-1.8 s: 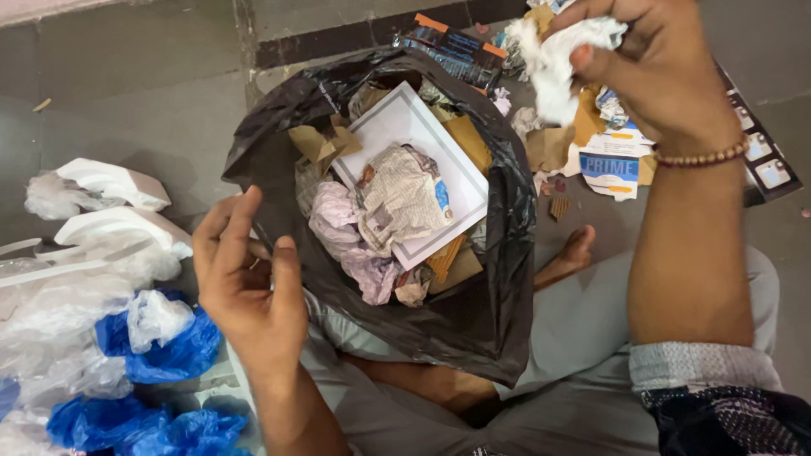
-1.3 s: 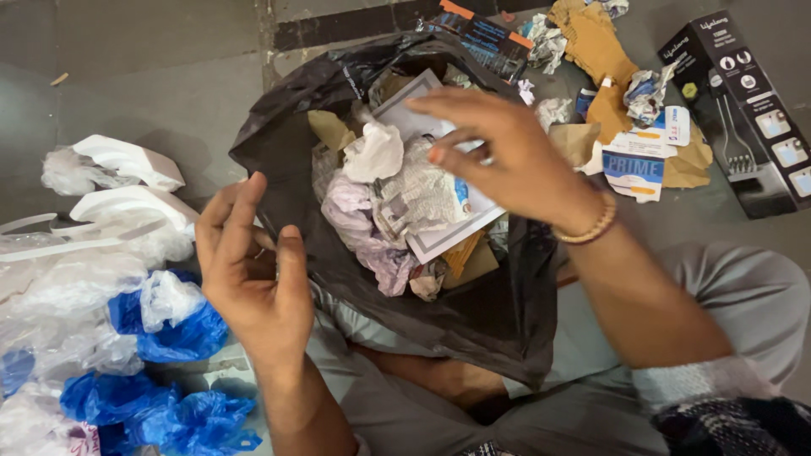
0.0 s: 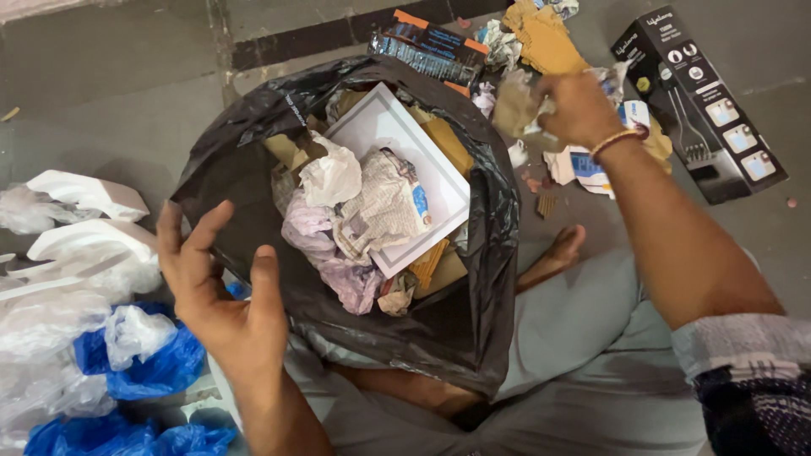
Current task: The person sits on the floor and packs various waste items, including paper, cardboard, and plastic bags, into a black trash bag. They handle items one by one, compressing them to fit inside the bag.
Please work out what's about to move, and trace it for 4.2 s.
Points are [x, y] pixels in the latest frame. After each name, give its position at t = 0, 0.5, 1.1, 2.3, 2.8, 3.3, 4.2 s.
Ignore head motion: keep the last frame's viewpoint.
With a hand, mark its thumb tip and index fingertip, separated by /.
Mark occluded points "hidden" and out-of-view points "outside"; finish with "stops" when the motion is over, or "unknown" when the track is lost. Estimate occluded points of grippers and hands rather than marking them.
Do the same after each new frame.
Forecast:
black trash bag: [355, 228] [352, 234] [376, 206] [387, 192] [379, 202] [359, 206] [368, 187]
brown paper piece with white tissue: [520, 105] [392, 171] [384, 186] stops
white paper scrap: [559, 165] hidden hidden hidden [573, 135] [592, 53] [345, 146]
left hand: [264, 254]/[227, 216] [262, 256]/[215, 212] [257, 254]/[209, 214] [256, 248]/[205, 203] [242, 257]/[185, 211] [351, 190]/[367, 169] [253, 186]/[260, 145]
right hand: [544, 119]/[541, 98] [465, 176]/[476, 150] [505, 84]/[500, 63] [547, 158]/[548, 141] [569, 153]/[569, 130] [579, 77]/[619, 32] [357, 248]/[342, 209]

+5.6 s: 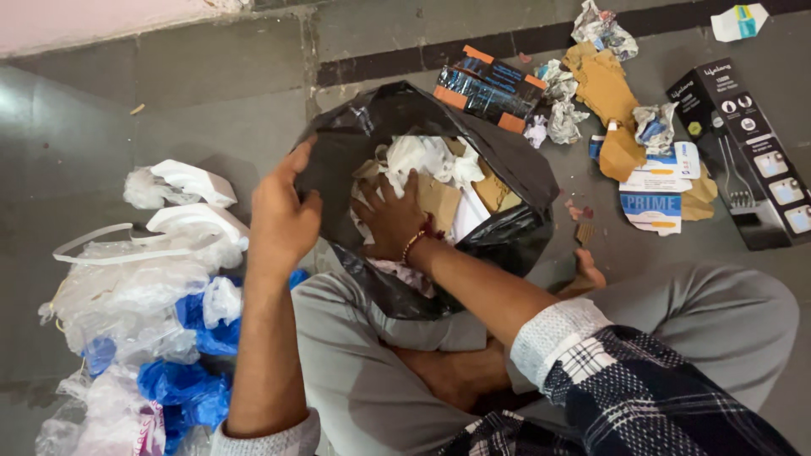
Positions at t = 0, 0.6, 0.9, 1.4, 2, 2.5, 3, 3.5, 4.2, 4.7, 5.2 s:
black trash bag: [424, 196] [441, 207] [436, 206] [443, 222] [450, 214] [477, 205] [469, 204] [424, 206] [425, 214] stops
brown scrap and crumpled printed paper: [636, 139] [636, 139] [636, 139] [636, 139] [636, 139] [636, 139] [636, 139] [636, 139] [636, 139] [619, 140] [617, 133]
left hand: [309, 193]/[310, 140] [353, 171]/[357, 161] [439, 228]/[441, 192] [457, 254]/[473, 196] [461, 243]/[478, 189] [461, 250]/[496, 175] [461, 269]/[452, 179] [337, 225]/[303, 190] [339, 215]/[309, 189] [351, 225]/[329, 200] [332, 246]/[310, 218]
right hand: [364, 254]/[354, 203] [443, 249]/[441, 185] [539, 242]/[508, 221] [594, 288]/[570, 290] [526, 190]/[523, 188] [575, 140]/[539, 85] [576, 135]/[555, 79] [571, 126]/[557, 75] [619, 198]/[592, 166] [597, 161]/[617, 121] [600, 143]/[611, 135]

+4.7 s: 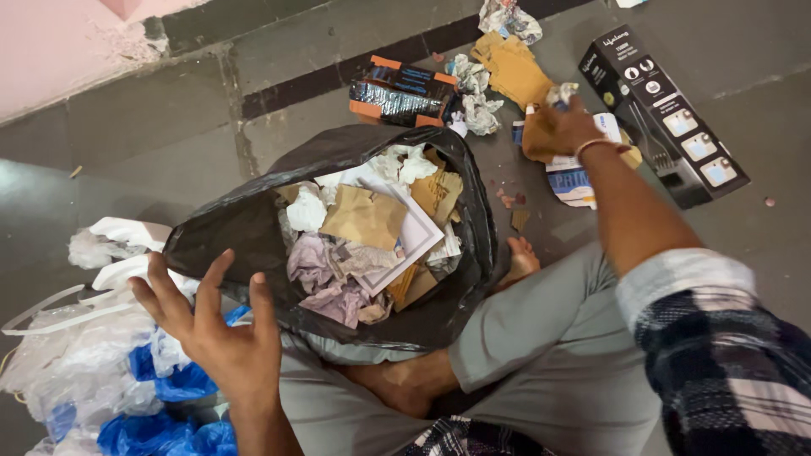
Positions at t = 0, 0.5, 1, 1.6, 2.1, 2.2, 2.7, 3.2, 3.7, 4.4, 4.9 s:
black trash bag: [348, 238] [348, 238] [348, 238] [337, 239] [341, 230] [335, 227] [341, 226] [336, 227] [328, 229] [317, 229] [327, 233]
brown scrap and crumpled printed paper: [547, 120] [546, 112] [491, 55] [325, 211] [354, 200] [354, 200] [354, 200] [354, 200] hidden hidden hidden
flattened blue and white PRIME carton: [580, 167] [580, 167] [580, 167] [580, 167] [580, 167] [580, 167] [550, 143] [513, 96] [312, 225] [327, 223] [352, 212]
left hand: [261, 277]/[230, 257] [247, 301]/[215, 279] [283, 320]/[264, 300] [282, 324]/[276, 304] [280, 317]/[283, 299] [279, 317]/[282, 301] [275, 321]/[278, 307] [276, 325]/[276, 313] [280, 328]/[281, 324] [273, 325]/[273, 328] [288, 299]/[239, 270]
right hand: [529, 146]/[539, 103] [530, 126]/[539, 116] [481, 95]/[516, 32] [369, 258]/[334, 240] [543, 90]/[546, 60] [552, 120]/[563, 80] [539, 158]/[561, 120] [608, 37]/[603, 17] [363, 243]/[316, 224] [357, 245]/[334, 213] [514, 114]/[533, 70]

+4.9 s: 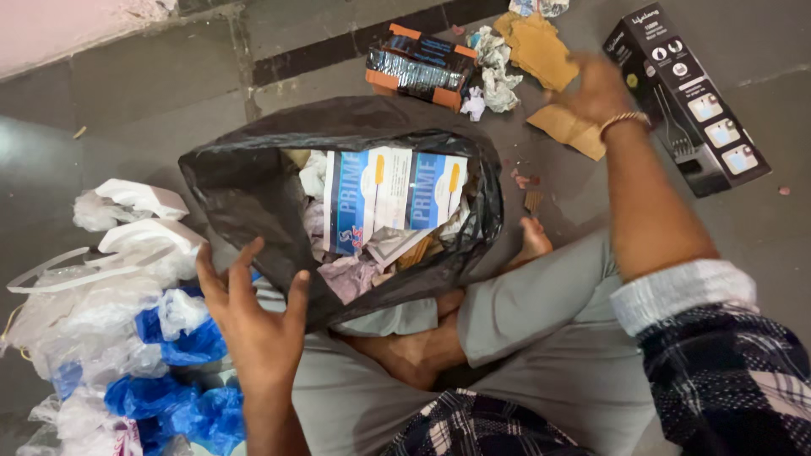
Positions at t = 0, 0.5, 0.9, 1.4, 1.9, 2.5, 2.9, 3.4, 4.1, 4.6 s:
black trash bag: [348, 209] [343, 210] [346, 210] [342, 201] [341, 200] [339, 189] [339, 189] [339, 189] [361, 197] [369, 207]
torn brown paper piece: [569, 129] [570, 111] [517, 31] [360, 225] [367, 216] [367, 216] [367, 216] [400, 189] [445, 264] [445, 264]
crumpled newspaper ball: [501, 89] [501, 89] [501, 89] [501, 89] [493, 94] [487, 98] [502, 13] [400, 259] [402, 257] [407, 257]
left hand: [306, 274]/[258, 241] [289, 278]/[255, 246] [283, 287]/[243, 242] [266, 294]/[228, 243] [259, 306]/[222, 259] [246, 287]/[222, 265] [250, 287]/[224, 265] [268, 289]/[243, 256] [429, 311]/[431, 310] [429, 320]/[426, 320]
right hand: [542, 98]/[567, 52] [547, 122]/[560, 104] [549, 14]/[550, 3] [403, 249]/[378, 249] [437, 110]/[433, 101] [485, 108]/[489, 79] [497, 18]/outside [416, 252]/[370, 227] [426, 266]/[426, 264] [436, 258]/[434, 255]

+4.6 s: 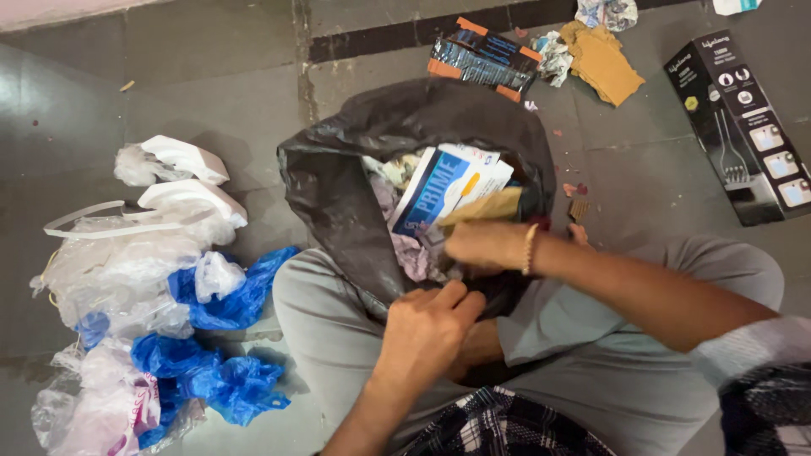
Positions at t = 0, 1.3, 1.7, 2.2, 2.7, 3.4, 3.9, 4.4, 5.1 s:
black trash bag: [421, 196] [430, 209] [432, 210] [442, 210] [436, 215] [401, 238] [404, 210] [415, 203] [423, 203]
flattened blue and white PRIME carton: [456, 185] [477, 205] [473, 213] [479, 212] [463, 218] stops
crumpled newspaper ball: [438, 253] [445, 270] stops
crumpled newspaper with small lilac paper wad: [551, 58] [551, 58] [551, 58] [551, 58] [551, 58] [551, 58] [540, 43] [590, 2] [370, 167]
left hand: [467, 315]/[465, 315] [439, 266]/[435, 219] [458, 227]/[484, 151] [462, 225]/[486, 150] [410, 210]/[401, 167] [330, 257]/[301, 218] [311, 246]/[272, 196] [326, 252]/[288, 207] [332, 261]/[305, 211]
right hand: [467, 258]/[464, 255] [502, 171]/[501, 148] [546, 131]/[505, 94] [560, 134]/[514, 85] [606, 71]/[611, 12] [517, 98]/[534, 81] [522, 86]/[521, 49] [591, 9]/outside [393, 227]/[356, 180]

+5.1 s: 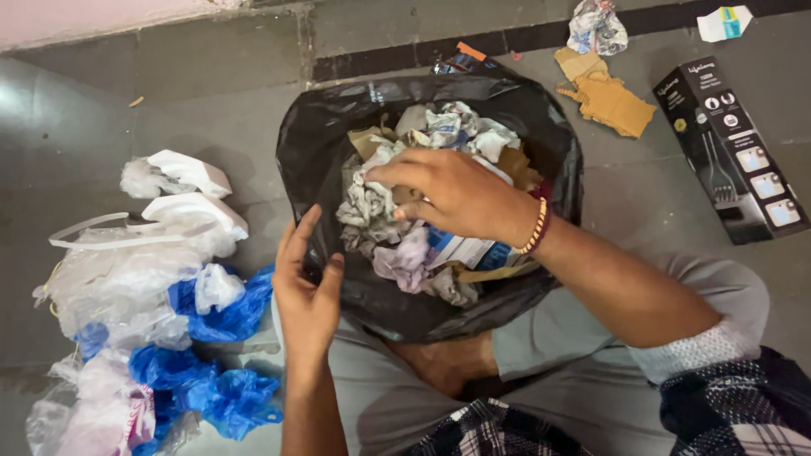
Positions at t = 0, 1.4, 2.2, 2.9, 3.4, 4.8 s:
black trash bag: [428, 203] [456, 180] [456, 180] [456, 180] [456, 180] [418, 218]
flattened blue and white PRIME carton: [466, 248] [501, 208] stops
crumpled newspaper with small lilac paper wad: [383, 165] [418, 146] hidden hidden hidden hidden
crumpled printed paper with cardboard scrap: [593, 35] [593, 35] [643, 22] [680, 16] [613, 121] [486, 184]
torn corrugated cardboard piece: [613, 103] [613, 103] [613, 103] [613, 103] [613, 103] [420, 157]
left hand: [338, 259]/[316, 209] [464, 217]/[452, 147] [459, 258]/[455, 183] [454, 243]/[448, 163] [443, 240]/[441, 159] [358, 195]/[365, 165]
right hand: [398, 227]/[365, 181] [506, 160]/[503, 150] [620, 78]/[673, 2] outside [596, 128]/[608, 96] [497, 194]/[479, 174]

